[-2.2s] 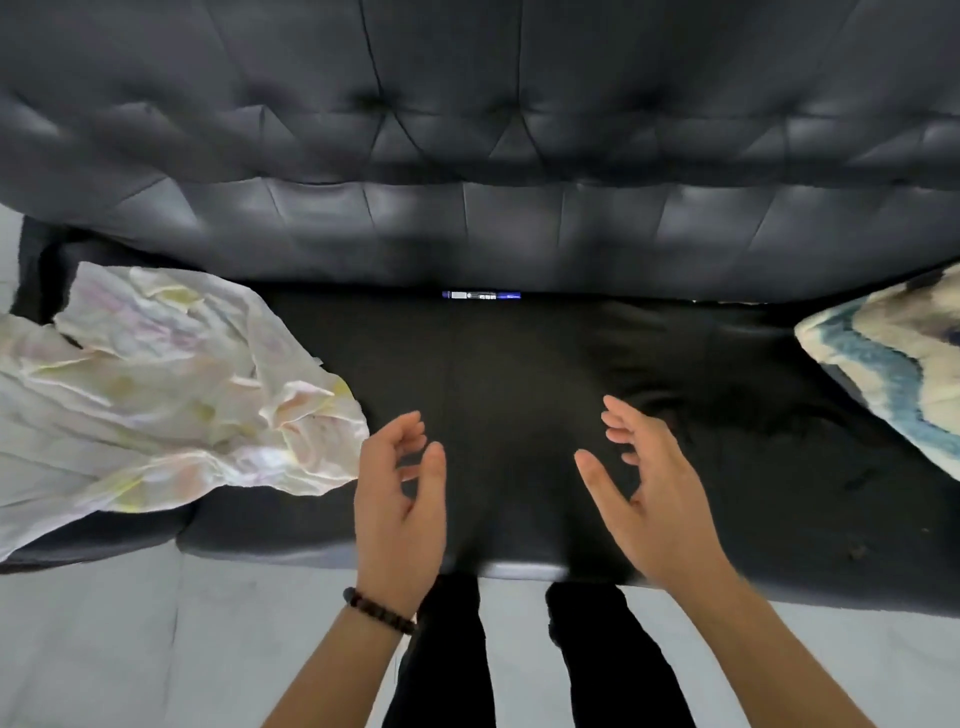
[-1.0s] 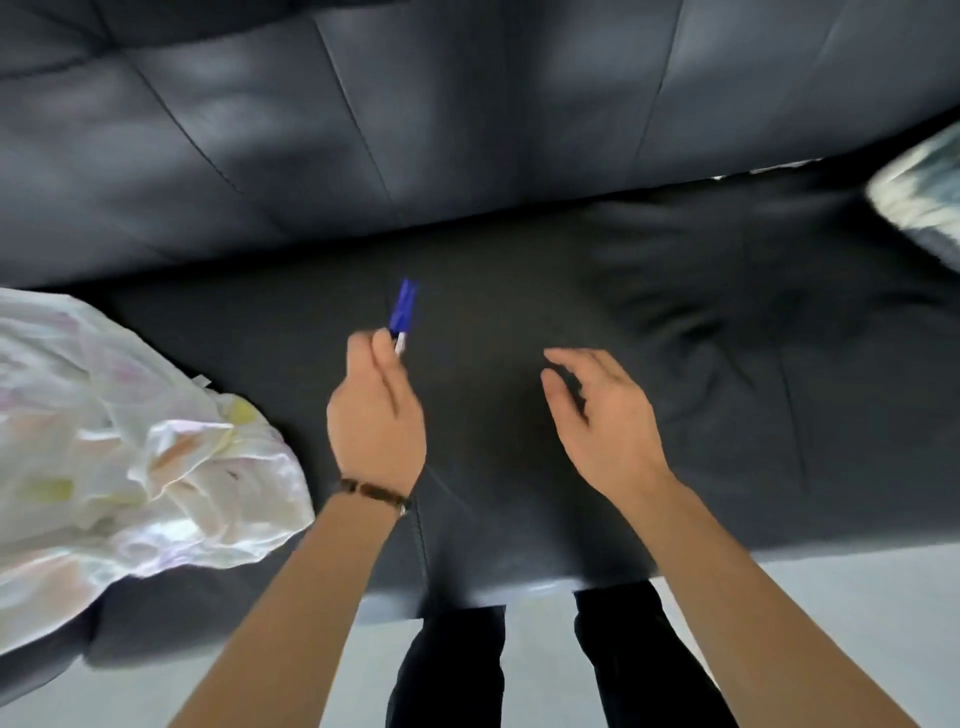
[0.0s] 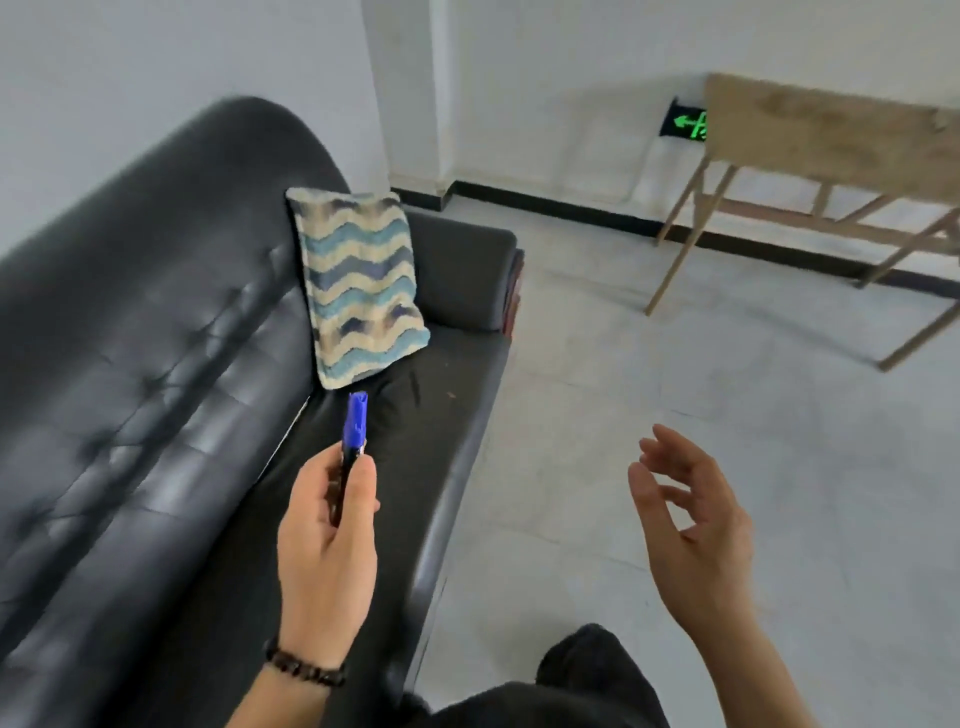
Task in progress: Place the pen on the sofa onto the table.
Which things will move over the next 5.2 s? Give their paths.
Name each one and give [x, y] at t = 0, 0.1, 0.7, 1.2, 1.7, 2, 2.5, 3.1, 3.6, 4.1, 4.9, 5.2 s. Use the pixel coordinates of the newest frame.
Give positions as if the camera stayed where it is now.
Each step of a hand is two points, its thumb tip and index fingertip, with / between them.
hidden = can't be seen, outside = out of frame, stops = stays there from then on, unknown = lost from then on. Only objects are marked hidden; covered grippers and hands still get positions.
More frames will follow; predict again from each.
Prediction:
blue-capped marker pen: [351, 455] [455, 419] [774, 299] outside outside outside outside outside outside outside outside outside
left hand: [362, 463]/[369, 450] [485, 425]/[479, 408] [816, 296]/[805, 304] outside outside outside outside outside outside outside outside outside
right hand: [644, 471]/[652, 431] [735, 471]/[746, 432] outside outside outside outside outside outside outside outside outside outside

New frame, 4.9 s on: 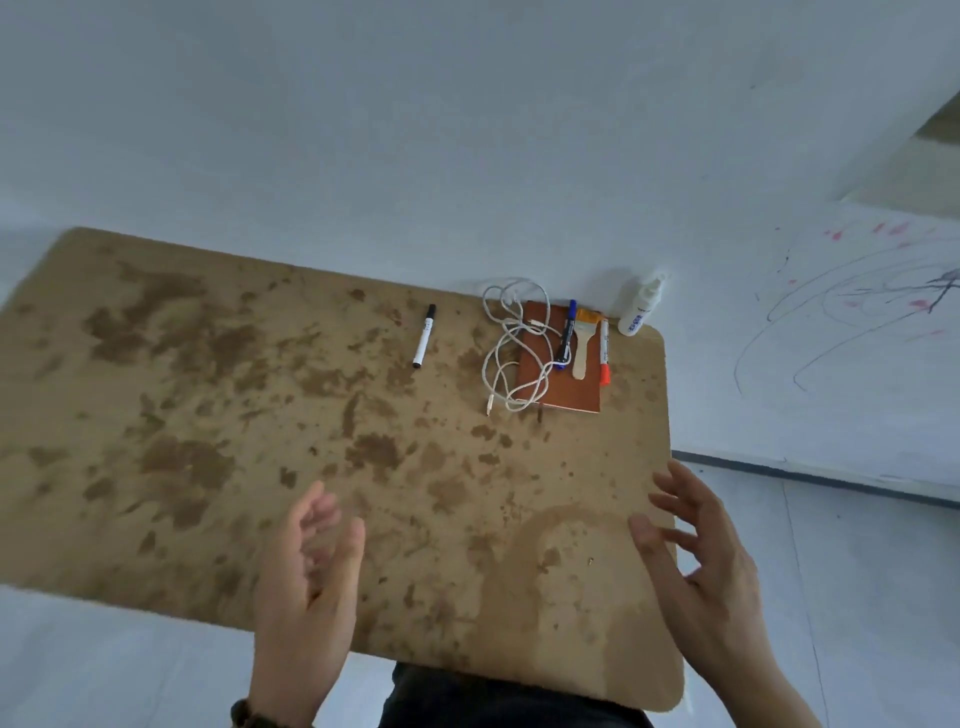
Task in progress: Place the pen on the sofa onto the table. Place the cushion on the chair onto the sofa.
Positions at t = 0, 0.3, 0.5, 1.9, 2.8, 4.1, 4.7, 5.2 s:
left hand: [359, 527]/[330, 480] outside outside unknown
right hand: [639, 524]/[662, 464] [586, 625]/[575, 561] outside/[458, 653] outside outside outside outside outside

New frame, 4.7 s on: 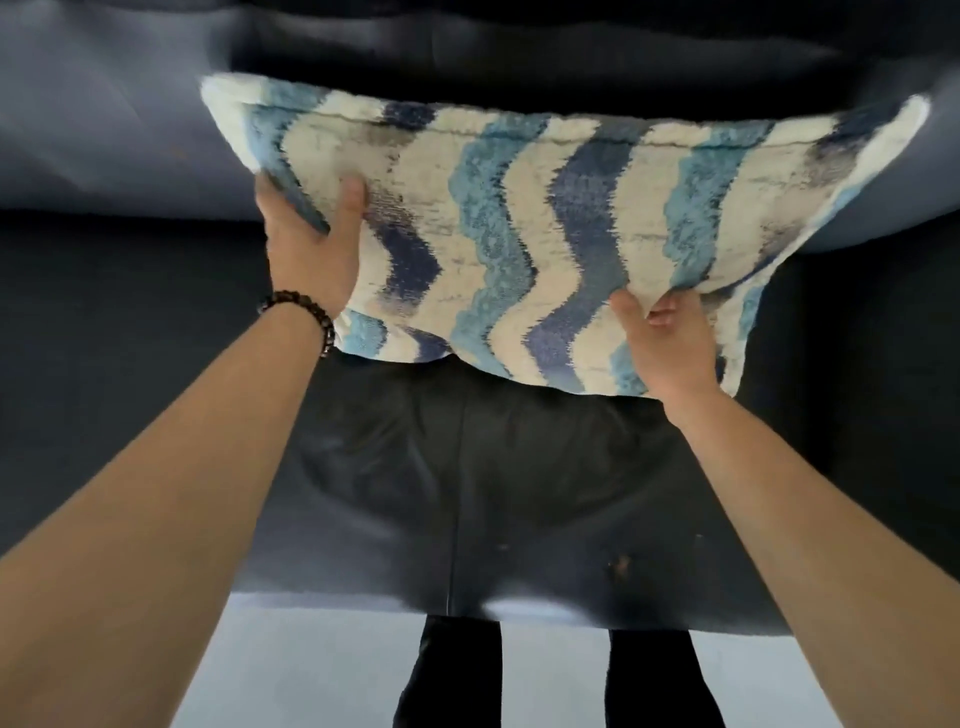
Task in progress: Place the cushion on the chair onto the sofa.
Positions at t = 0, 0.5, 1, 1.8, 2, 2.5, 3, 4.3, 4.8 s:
zigzag patterned cushion: [540, 240] [523, 204] [524, 207] [521, 221] [532, 219] stops
left hand: [348, 174]/[266, 172] [269, 149]/[258, 161] [316, 232]/[337, 273] [378, 246]/[302, 230] [438, 331]/[393, 273] unknown
right hand: [613, 290]/[643, 311] [621, 274]/[623, 288] [648, 285]/[638, 272] [660, 255]/[747, 221] [680, 320]/[745, 239] unknown

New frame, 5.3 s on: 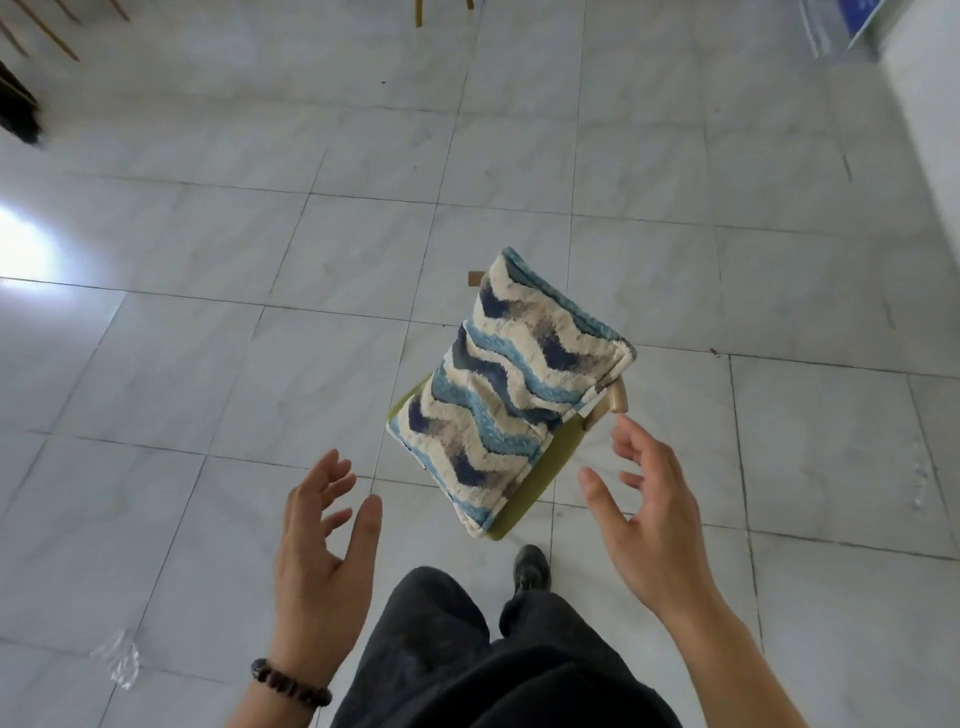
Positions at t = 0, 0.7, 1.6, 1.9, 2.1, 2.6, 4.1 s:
zigzag cushion with grey back: [502, 390] [502, 390] [554, 445] [608, 657] outside outside hidden
left hand: [374, 503]/[341, 453] [459, 327]/[448, 305] [525, 382]/[510, 375] [587, 615]/[568, 577] outside outside unknown
right hand: [586, 475]/[615, 420] [514, 327]/[573, 311] [585, 488]/[592, 502] outside outside unknown

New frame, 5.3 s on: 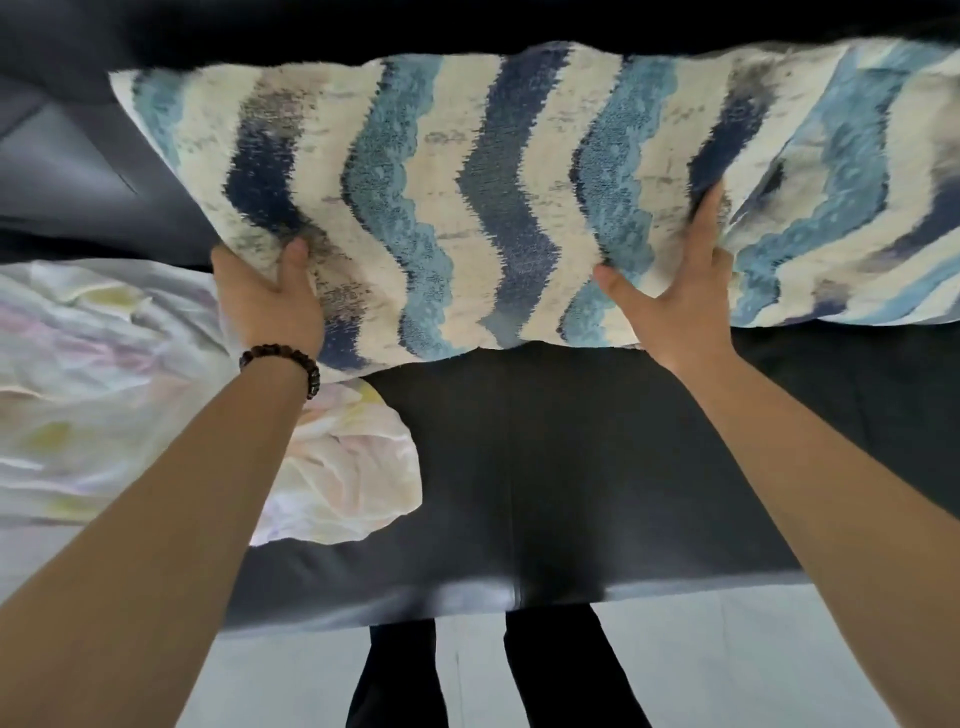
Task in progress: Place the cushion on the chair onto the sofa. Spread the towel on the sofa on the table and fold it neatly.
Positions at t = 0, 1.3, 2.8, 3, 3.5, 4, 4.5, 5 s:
zigzag cushion with grey back: [487, 203] [489, 197] [520, 202] stops
white towel with pastel stripes: [142, 390] [142, 390] [157, 502] [187, 547] hidden hidden hidden hidden
left hand: [290, 233]/[248, 241] [272, 365]/[231, 299] [253, 702]/[271, 636] outside/[232, 725] unknown
right hand: [597, 263]/[721, 182] [476, 366]/[475, 286] [516, 551]/[487, 529] outside/[534, 666] unknown

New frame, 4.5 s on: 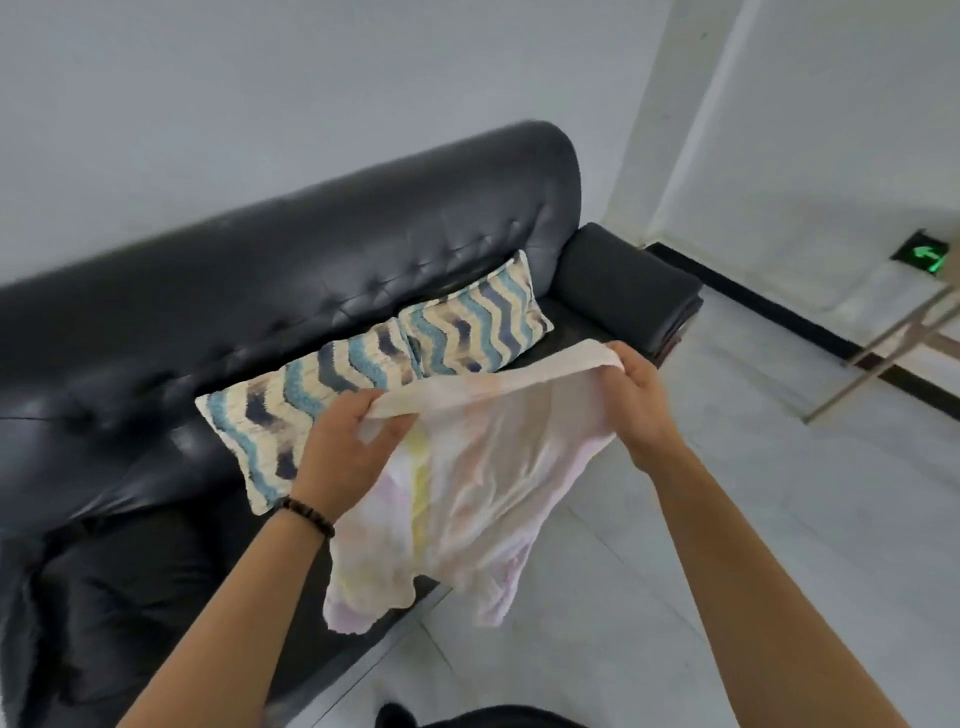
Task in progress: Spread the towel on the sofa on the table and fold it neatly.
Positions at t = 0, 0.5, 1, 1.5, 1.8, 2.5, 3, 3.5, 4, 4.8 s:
white towel with pastel stripes: [458, 480] [901, 484] outside outside outside outside outside outside outside outside
left hand: [406, 410]/[398, 414] [715, 275]/[738, 306] [867, 194]/[863, 212] outside outside outside outside outside outside outside/[937, 250]
right hand: [599, 363]/[577, 361] [898, 450]/[928, 496] outside outside outside outside outside outside outside outside

